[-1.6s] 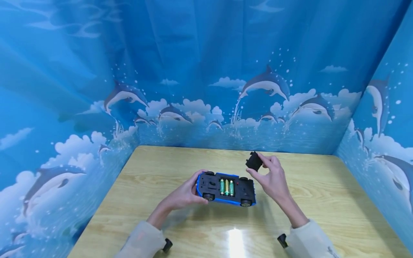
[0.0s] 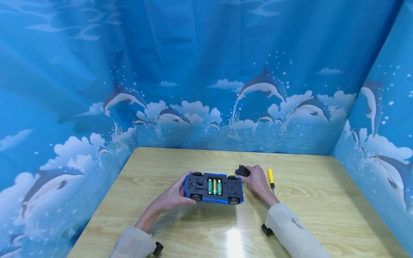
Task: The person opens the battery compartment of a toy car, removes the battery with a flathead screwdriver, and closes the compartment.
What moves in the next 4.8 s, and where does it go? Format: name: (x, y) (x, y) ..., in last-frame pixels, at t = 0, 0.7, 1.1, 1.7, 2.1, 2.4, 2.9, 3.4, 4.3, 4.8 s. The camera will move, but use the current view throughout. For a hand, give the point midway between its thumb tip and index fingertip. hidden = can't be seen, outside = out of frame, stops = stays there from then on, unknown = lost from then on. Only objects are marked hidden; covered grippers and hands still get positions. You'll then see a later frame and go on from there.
right hand: (241, 172) (243, 175) (244, 175) (250, 169) (262, 165) (270, 168) (272, 173) (269, 177) (272, 175) (272, 172)

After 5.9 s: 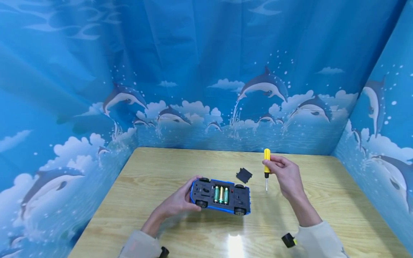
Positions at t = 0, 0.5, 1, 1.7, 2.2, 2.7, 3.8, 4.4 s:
blue toy car: (221, 196) (224, 199) (226, 200) (228, 201) (230, 201) (230, 202) (231, 204) (231, 200)
yellow-handled screwdriver: (267, 166) (257, 166) (250, 166) (243, 165) (238, 167) (236, 171) (237, 167) (241, 164)
left hand: (200, 193) (204, 195) (206, 196) (208, 197) stops
right hand: (265, 159) (255, 158) (248, 159) (240, 158) (236, 161) (234, 166) (236, 161) (241, 158)

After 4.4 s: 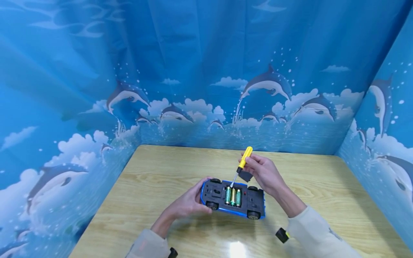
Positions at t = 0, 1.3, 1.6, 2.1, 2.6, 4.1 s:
yellow-handled screwdriver: (243, 162) (246, 178) (246, 180) (243, 187) (242, 191) (236, 216)
right hand: (244, 156) (244, 175) (244, 178) (241, 185) (240, 191) (233, 215)

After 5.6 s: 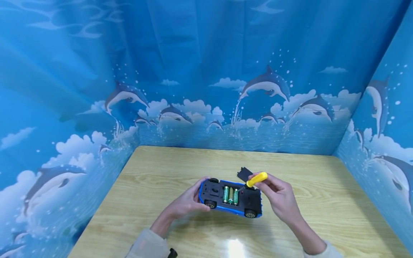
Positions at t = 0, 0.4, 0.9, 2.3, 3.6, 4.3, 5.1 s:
blue toy car: (230, 198) (231, 198) (232, 199) (233, 200) (232, 201) (226, 197) (222, 195)
yellow-handled screwdriver: (254, 181) (253, 178) (252, 174) (248, 163) (257, 160) (274, 161) (283, 165)
left hand: (208, 193) (208, 193) (209, 193) (210, 194) (209, 196) (203, 193) (199, 192)
right hand: (254, 179) (254, 175) (251, 172) (246, 158) (255, 153) (273, 154) (282, 158)

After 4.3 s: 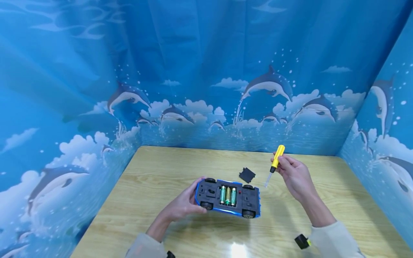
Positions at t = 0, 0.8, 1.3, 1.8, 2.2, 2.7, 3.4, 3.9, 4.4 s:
yellow-handled screwdriver: (276, 161) (286, 164) (294, 170) (297, 175) (301, 178) (295, 180) (286, 179) (284, 180) (283, 181)
right hand: (275, 155) (284, 159) (291, 163) (293, 166) (298, 170) (293, 173) (286, 175) (283, 176) (282, 178)

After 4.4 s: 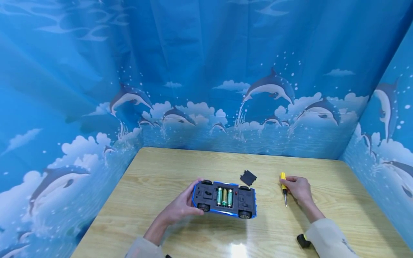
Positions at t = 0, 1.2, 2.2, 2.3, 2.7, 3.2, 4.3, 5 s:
left hand: (201, 195) (202, 196) (203, 196) (204, 196) (205, 196) (206, 196) (210, 198) (210, 197)
right hand: (283, 181) (283, 181) (273, 170) (269, 170) (251, 177) (238, 182) (226, 194) (226, 194)

